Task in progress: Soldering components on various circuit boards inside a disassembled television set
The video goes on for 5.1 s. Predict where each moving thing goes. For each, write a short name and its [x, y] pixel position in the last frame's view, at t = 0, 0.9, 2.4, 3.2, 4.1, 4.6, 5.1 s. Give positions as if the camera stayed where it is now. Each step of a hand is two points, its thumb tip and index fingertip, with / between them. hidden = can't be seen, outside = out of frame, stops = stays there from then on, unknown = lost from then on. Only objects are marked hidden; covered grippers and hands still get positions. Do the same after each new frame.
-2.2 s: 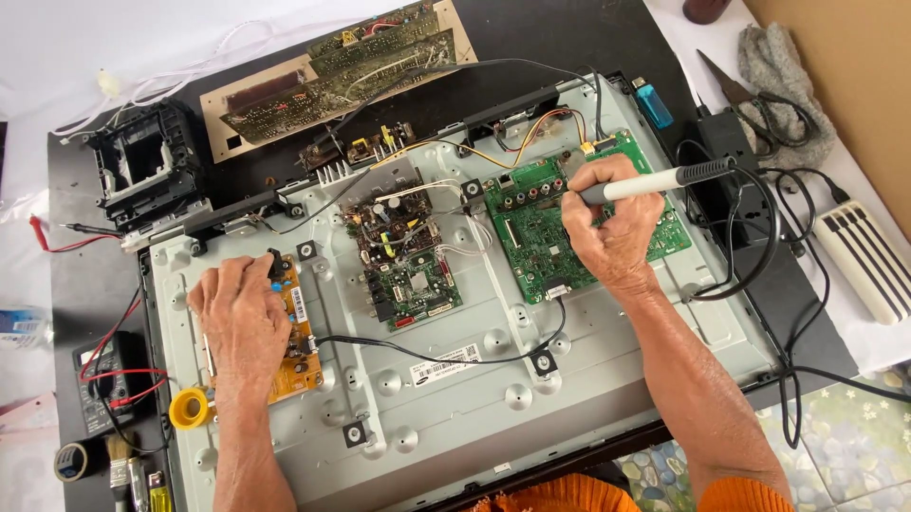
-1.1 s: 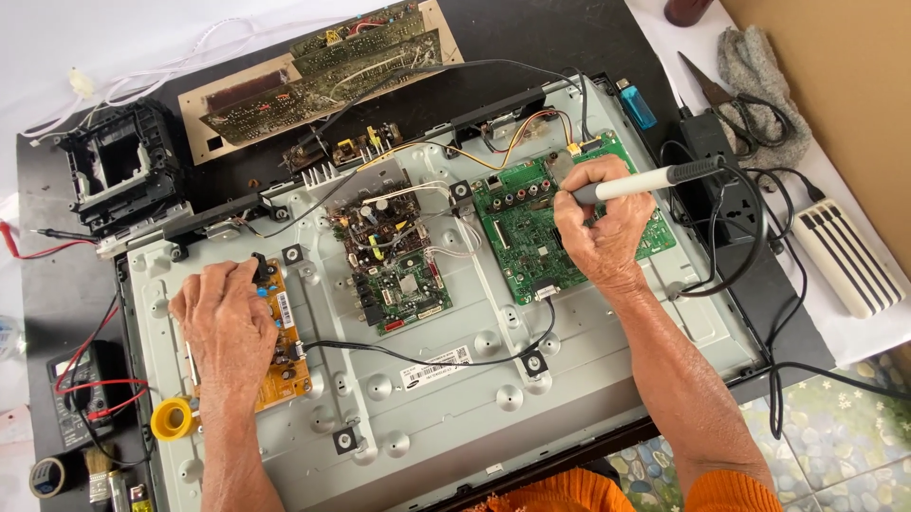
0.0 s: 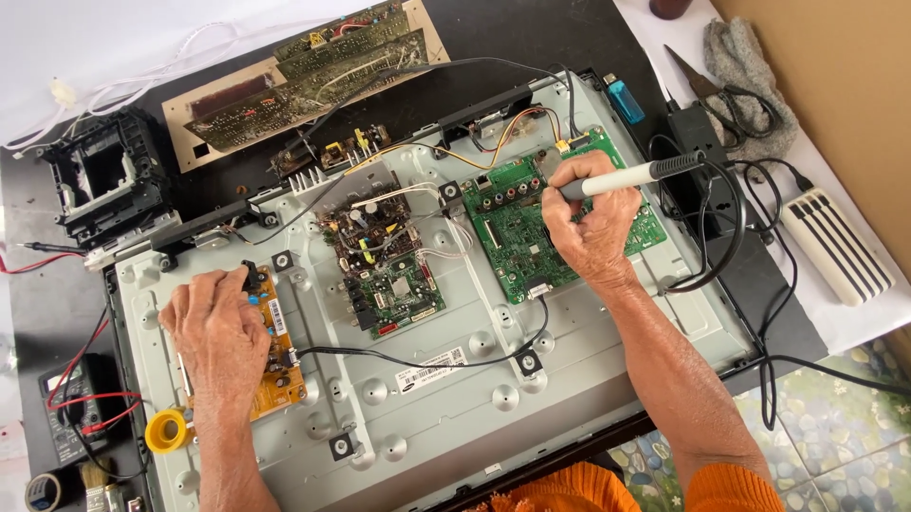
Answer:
white and grey soldering iron: [616, 181] [619, 179] [620, 213] [616, 229] [640, 252] [697, 170] [669, 186]
right hand: [559, 195]/[561, 190] [560, 193]/[561, 188] [534, 191]/[551, 201] [541, 197]/[558, 174] [561, 201]/[581, 189] [603, 172]/[615, 153] [592, 187]/[598, 178]

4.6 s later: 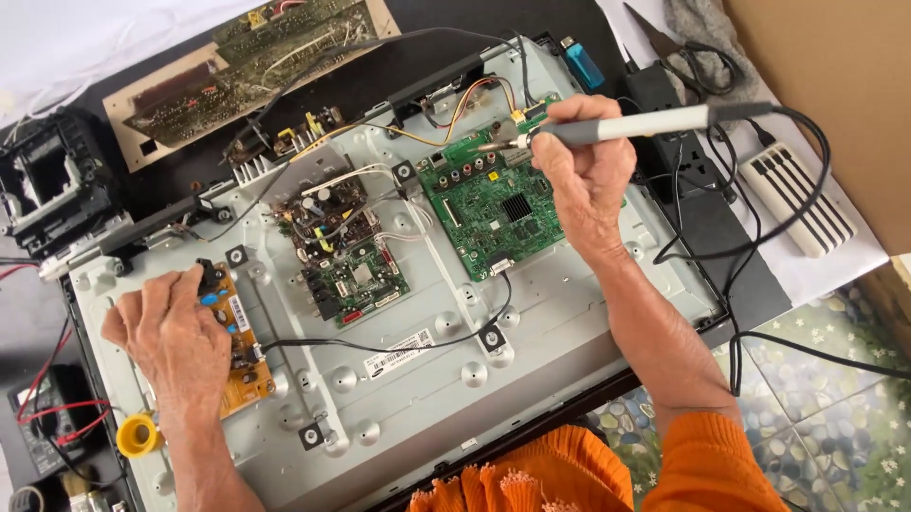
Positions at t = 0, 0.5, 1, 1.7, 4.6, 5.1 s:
white and grey soldering iron: [633, 125] [612, 144] [580, 152] [582, 148] [566, 148] [559, 159]
right hand: [541, 134]/[552, 114] [537, 151]/[540, 142] [520, 161]/[521, 152] [522, 159]/[521, 150] [493, 213]/[497, 191] [485, 226]/[485, 204]

